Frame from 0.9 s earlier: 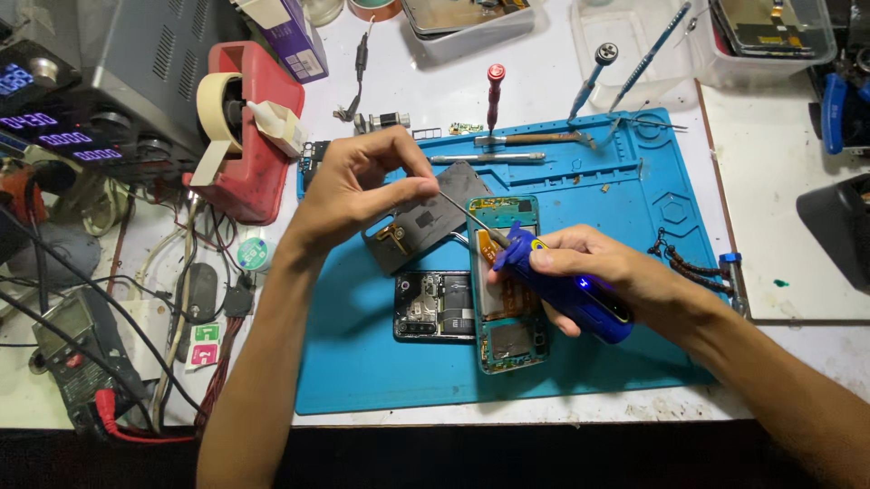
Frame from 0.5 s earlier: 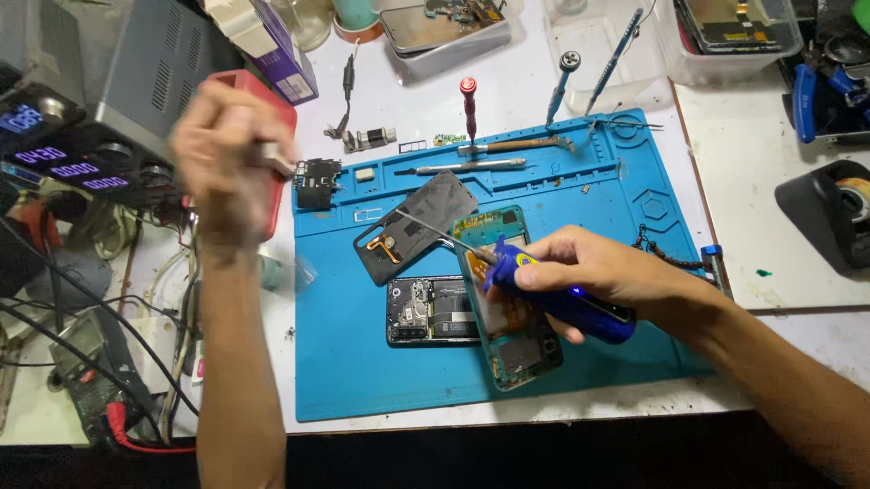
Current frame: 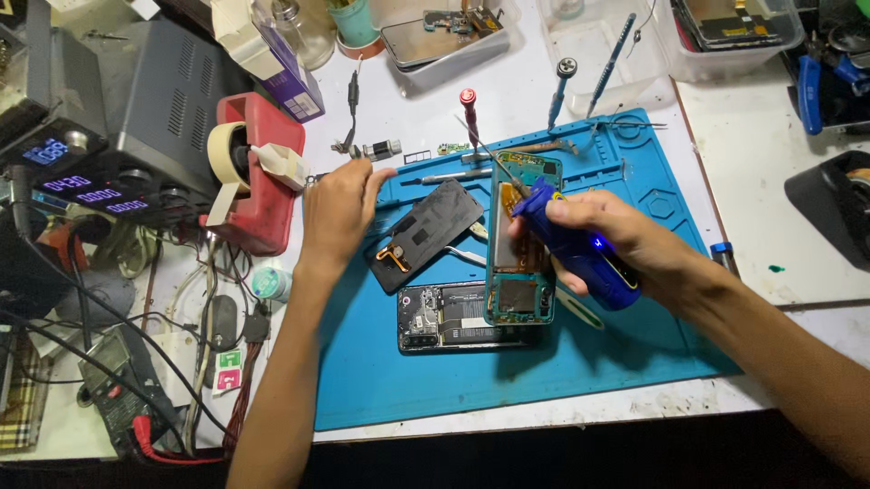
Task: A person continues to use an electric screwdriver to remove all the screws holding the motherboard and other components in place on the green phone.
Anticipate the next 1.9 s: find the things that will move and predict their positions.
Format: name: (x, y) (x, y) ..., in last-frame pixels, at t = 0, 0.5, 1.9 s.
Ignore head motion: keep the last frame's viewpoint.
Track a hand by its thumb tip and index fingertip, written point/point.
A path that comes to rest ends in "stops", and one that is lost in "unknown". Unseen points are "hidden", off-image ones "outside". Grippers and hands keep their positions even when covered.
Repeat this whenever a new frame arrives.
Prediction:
blue electric screwdriver: (576, 244) (551, 258) (541, 221)
green phone frame with orange flex cable: (522, 242) (495, 245) (446, 205)
left hand: (391, 171)/(363, 193) (460, 197)/(550, 257) (409, 181)/(478, 190)
right hand: (547, 213)/(523, 243) (523, 230)/(502, 255) (534, 239)/(524, 198)

